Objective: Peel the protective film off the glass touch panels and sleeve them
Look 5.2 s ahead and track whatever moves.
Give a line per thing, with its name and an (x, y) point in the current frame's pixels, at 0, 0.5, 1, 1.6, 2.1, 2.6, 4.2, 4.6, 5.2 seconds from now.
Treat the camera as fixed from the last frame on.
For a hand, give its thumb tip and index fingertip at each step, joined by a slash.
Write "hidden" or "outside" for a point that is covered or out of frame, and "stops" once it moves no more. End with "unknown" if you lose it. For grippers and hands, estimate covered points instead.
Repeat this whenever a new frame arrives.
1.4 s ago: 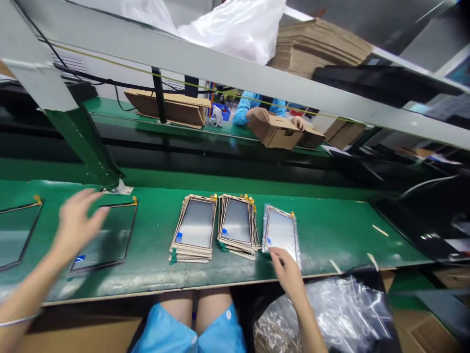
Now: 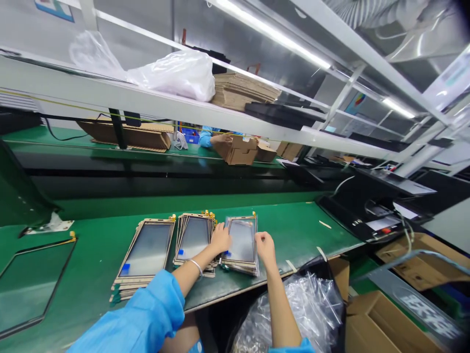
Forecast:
glass touch panel: (241, 239) (229, 241) (203, 249) (186, 250) (186, 250) (195, 284) (174, 274) (184, 299) (149, 344)
clear plastic sleeve: (241, 239) (229, 239) (204, 247) (187, 250) (187, 249) (275, 220) (336, 312) hidden hidden
left hand: (236, 232)/(233, 223) (222, 235)/(235, 236) unknown
right hand: (255, 231)/(257, 239) (233, 260)/(235, 253) (196, 293)/(193, 297) (193, 289)/(185, 287) (192, 291)/(184, 289) (288, 222)/(292, 230) (341, 305)/(336, 312) unknown

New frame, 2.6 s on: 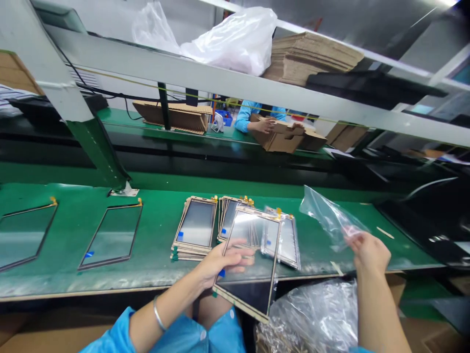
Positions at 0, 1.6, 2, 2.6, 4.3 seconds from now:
glass touch panel: (249, 262) (221, 246) (234, 271) (214, 299) (215, 232)
clear plastic sleeve: (332, 217) (395, 327) hidden hidden hidden
left hand: (245, 256)/(245, 243) (209, 238)/(211, 222) (226, 255)/(225, 243) (210, 280)/(216, 277) (203, 235)/(207, 219)
right hand: (353, 221)/(356, 231) (404, 322)/(394, 327) unknown

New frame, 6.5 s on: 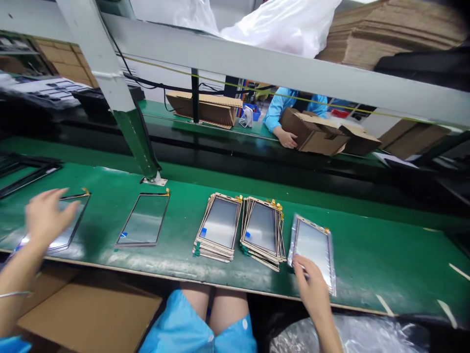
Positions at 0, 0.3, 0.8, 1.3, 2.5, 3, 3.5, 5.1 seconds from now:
glass touch panel: (261, 227) (261, 227) (260, 227) (268, 266) (229, 327) (235, 258) (241, 236) (205, 266)
left hand: (88, 197)/(92, 187) (252, 231)/(252, 221) (261, 209)/(257, 207) (267, 258)/(273, 247) (231, 318)/(244, 296) (229, 247)/(235, 233) (231, 237)/(234, 219) (203, 257)/(212, 244)
right hand: (295, 264)/(291, 260) (281, 234)/(276, 232) (276, 221)/(277, 226) (294, 257)/(286, 257) (268, 267)/(265, 272) unknown

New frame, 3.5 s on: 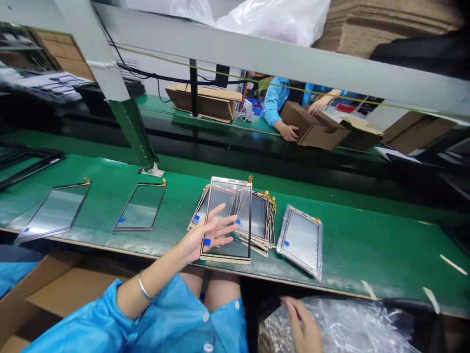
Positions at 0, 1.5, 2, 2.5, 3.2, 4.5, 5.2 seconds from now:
glass touch panel: (228, 220) (201, 244) (101, 208) (75, 192) (84, 190) stops
left hand: (219, 221)/(224, 206) (192, 238)/(202, 228) (89, 202)/(91, 198) (107, 182)/(105, 171) (211, 201)/(210, 192) (203, 196)/(209, 197) (201, 202)/(201, 194)

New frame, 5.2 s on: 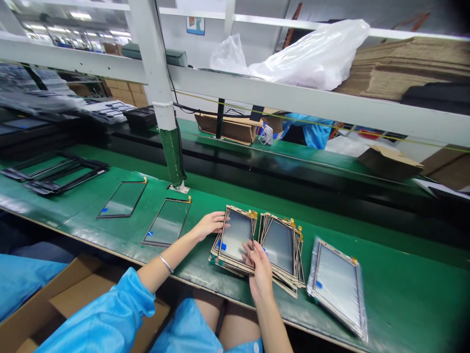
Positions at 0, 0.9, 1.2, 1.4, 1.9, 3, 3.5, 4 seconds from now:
glass touch panel: (237, 235) (235, 247) (243, 279) (241, 282) (242, 314) (244, 317) (249, 267) (264, 256)
left hand: (229, 223)/(227, 214) (232, 236)/(234, 230) (239, 265)/(243, 261) (242, 269)/(246, 266) (243, 298)/(249, 300) (246, 303)/(251, 303) (242, 256)/(246, 246) (252, 257)/(254, 238)
right hand: (252, 249)/(253, 242) (275, 242)/(264, 239) (281, 248)/(272, 259) (283, 259)/(276, 270) (273, 268)/(269, 272) (286, 273)/(282, 279) unknown

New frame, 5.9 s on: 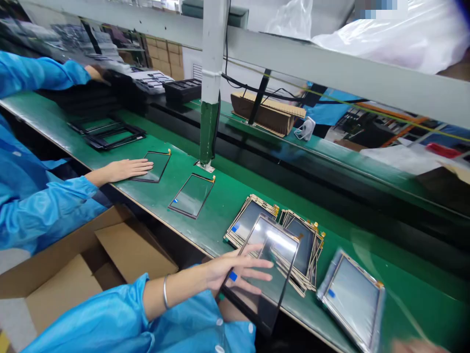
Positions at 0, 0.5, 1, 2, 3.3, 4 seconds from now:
glass touch panel: (261, 273) (187, 201) (175, 159) stops
glass touch panel in clear sleeve: (354, 297) (354, 297) (354, 297) (352, 287) (368, 293) (338, 262)
left hand: (251, 257)/(262, 248) (183, 198)/(181, 187) (177, 150)/(173, 144) (341, 275)/(333, 268) (394, 293)/(373, 282) (312, 229)/(328, 245)

